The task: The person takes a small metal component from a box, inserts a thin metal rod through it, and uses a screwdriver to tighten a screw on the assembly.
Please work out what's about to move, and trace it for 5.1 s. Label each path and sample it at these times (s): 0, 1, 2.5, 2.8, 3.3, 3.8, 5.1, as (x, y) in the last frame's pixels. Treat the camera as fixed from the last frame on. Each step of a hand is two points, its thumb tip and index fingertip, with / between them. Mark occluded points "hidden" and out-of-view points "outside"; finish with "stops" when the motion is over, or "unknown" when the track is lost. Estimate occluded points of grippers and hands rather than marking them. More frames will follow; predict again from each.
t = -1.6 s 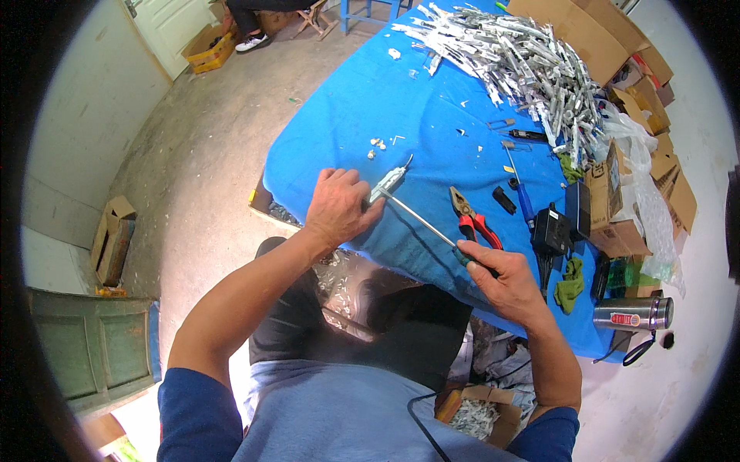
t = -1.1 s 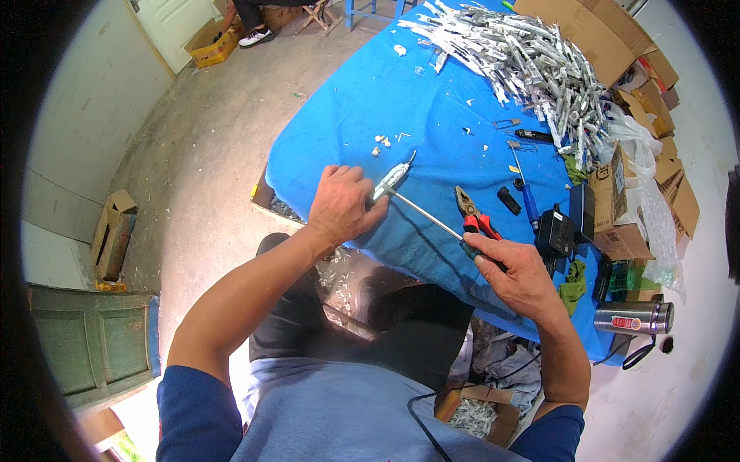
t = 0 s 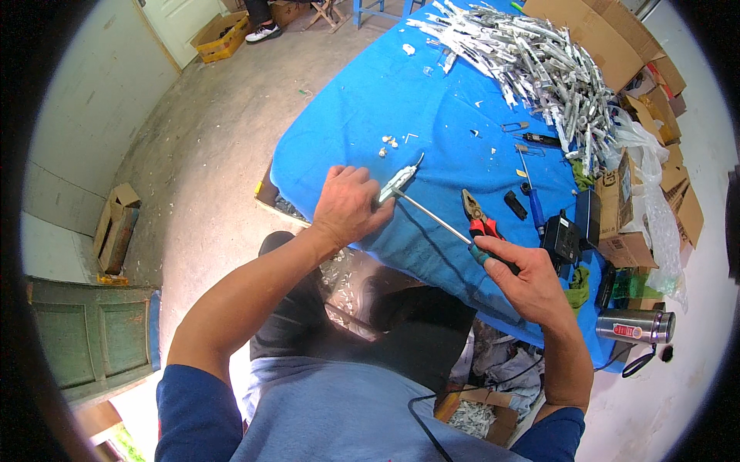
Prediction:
right hand: (491, 262)/(482, 240) (489, 259)/(480, 238) (477, 264)/(467, 246) (476, 269)/(468, 244) (483, 260)/(474, 238) (481, 260)/(472, 239) (472, 261)/(464, 238)

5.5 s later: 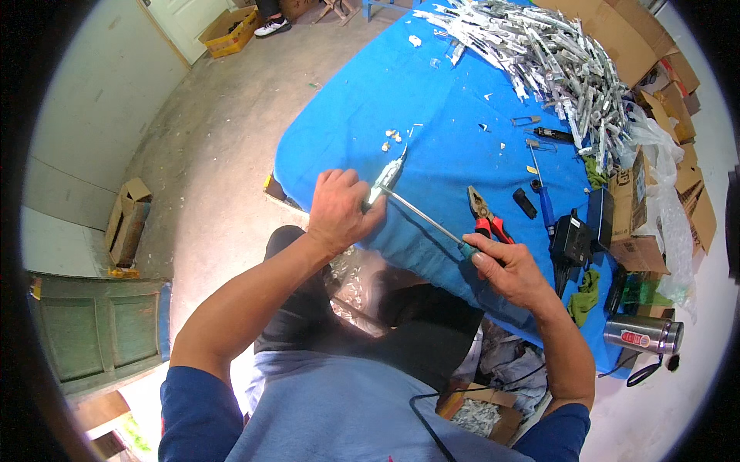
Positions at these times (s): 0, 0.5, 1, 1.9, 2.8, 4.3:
teal-handled screwdriver: (461, 244) (465, 239) (485, 255) (457, 245) (462, 240) (445, 282)
slim white and silver metal component: (384, 181) (384, 183) (383, 182) (386, 182) (387, 182) (433, 320)
left hand: (380, 200)/(361, 202) (381, 201)/(360, 203) (381, 200)/(359, 202) (383, 200)/(363, 203) (382, 199)/(363, 200) (373, 286)/(364, 284)
right hand: (474, 262)/(466, 237) (481, 252)/(469, 236) (501, 267)/(488, 250) (473, 261)/(465, 243) (482, 250)/(473, 242) (443, 329)/(440, 295)

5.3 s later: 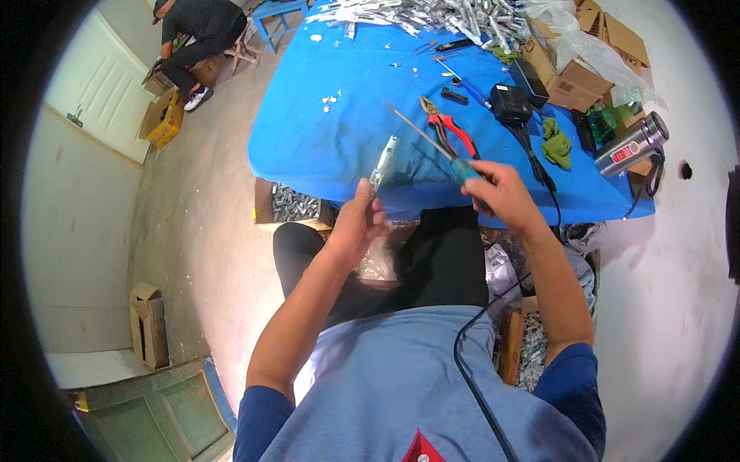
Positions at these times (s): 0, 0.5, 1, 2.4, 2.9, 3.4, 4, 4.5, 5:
teal-handled screwdriver: (453, 161) (459, 205) (458, 202) (458, 187) (462, 180) (461, 174) (455, 180) (459, 176) (449, 190)
slim white and silver metal component: (380, 169) (373, 161) (379, 163) (374, 158) (374, 161) (372, 161) stops
left hand: (362, 179)/(374, 206) (359, 170)/(368, 193) (365, 171)/(370, 196) (374, 165)/(369, 199) (372, 169)/(369, 204) (370, 170)/(365, 205) (371, 171)/(379, 207) (371, 168)/(362, 200) (369, 168)/(364, 203)
right hand: (467, 185)/(462, 178) (477, 224)/(470, 205) (478, 219)/(470, 200) (478, 202)/(464, 182) (479, 189)/(463, 176) (480, 174)/(463, 172) (479, 198)/(459, 178) (475, 177)/(460, 173) (472, 209)/(454, 188)

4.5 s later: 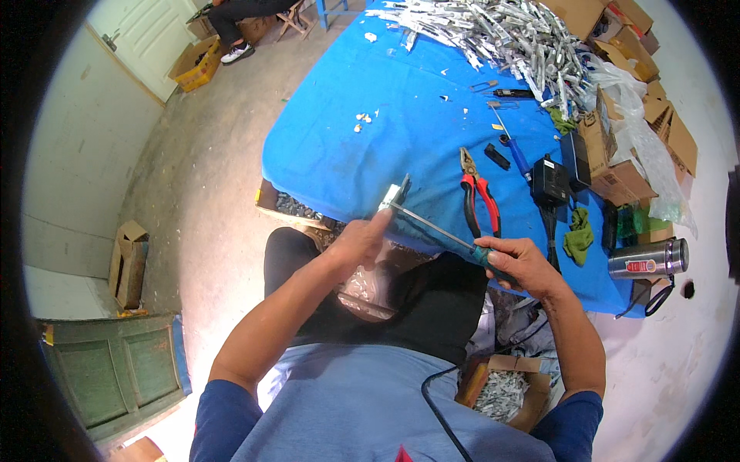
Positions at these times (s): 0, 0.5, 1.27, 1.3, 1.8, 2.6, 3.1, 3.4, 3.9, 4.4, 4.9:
teal-handled screwdriver: (474, 249) (459, 261) (461, 262) (460, 261) (455, 261) (461, 266) (465, 265) (463, 268) (462, 261) stops
left hand: (387, 209)/(369, 240) (386, 209)/(370, 243) (386, 208)/(367, 242) (386, 208)/(368, 242) (386, 208)/(379, 244) (383, 213)/(386, 229) (385, 206)/(374, 241) (388, 209)/(383, 246) stops
right hand: (489, 257)/(476, 245) (475, 287)/(465, 263) (473, 283)/(467, 255) (472, 282)/(467, 250) (475, 290)/(461, 265) (478, 282)/(466, 262) (481, 284)/(470, 264) (481, 285)/(469, 266) (478, 277)/(469, 259) (475, 286)/(466, 257) (476, 273)/(464, 260)

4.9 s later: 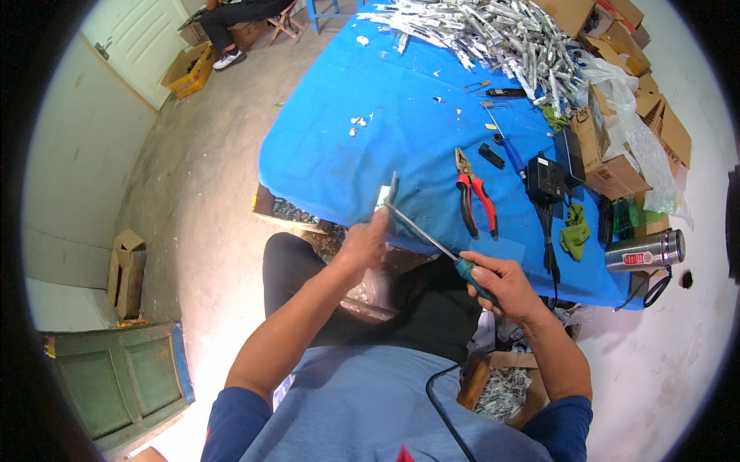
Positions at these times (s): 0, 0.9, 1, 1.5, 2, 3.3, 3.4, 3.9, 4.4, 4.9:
teal-handled screwdriver: (457, 261) (465, 244) (462, 243) (441, 250) (458, 256) (456, 238) (455, 244) (459, 248) (448, 238) (454, 233)
left hand: (383, 207)/(384, 242) (389, 208)/(384, 247) (388, 208)/(384, 246) (388, 200)/(388, 239) (389, 209)/(383, 243) (382, 201)/(370, 235) stops
right hand: (475, 270)/(462, 259) (482, 258)/(473, 238) (479, 257)/(469, 238) (466, 282)/(452, 249) (473, 270)/(463, 251) (470, 254)/(464, 236) (469, 262)/(461, 243) (473, 259)/(461, 245) (463, 262)/(460, 240) (466, 246)/(460, 222)

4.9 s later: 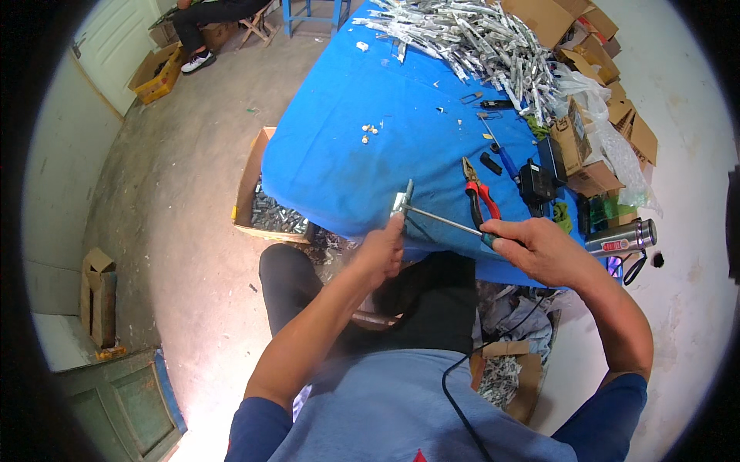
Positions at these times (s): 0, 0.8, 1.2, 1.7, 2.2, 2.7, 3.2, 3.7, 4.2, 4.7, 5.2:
teal-handled screwdriver: (483, 236) (481, 239) (470, 260) (473, 255) (476, 248) (472, 259) (479, 259) (474, 260) (480, 255) (474, 262) (474, 268)
right hand: (497, 245)/(486, 225) (499, 256)/(486, 237) (486, 267)/(472, 256) (485, 276)/(479, 255) (488, 259)/(474, 247) (490, 269)/(475, 250) (495, 280)/(486, 256) (495, 275)/(481, 255) (502, 264)/(486, 250) (485, 284)/(483, 259) (492, 276)/(479, 268)

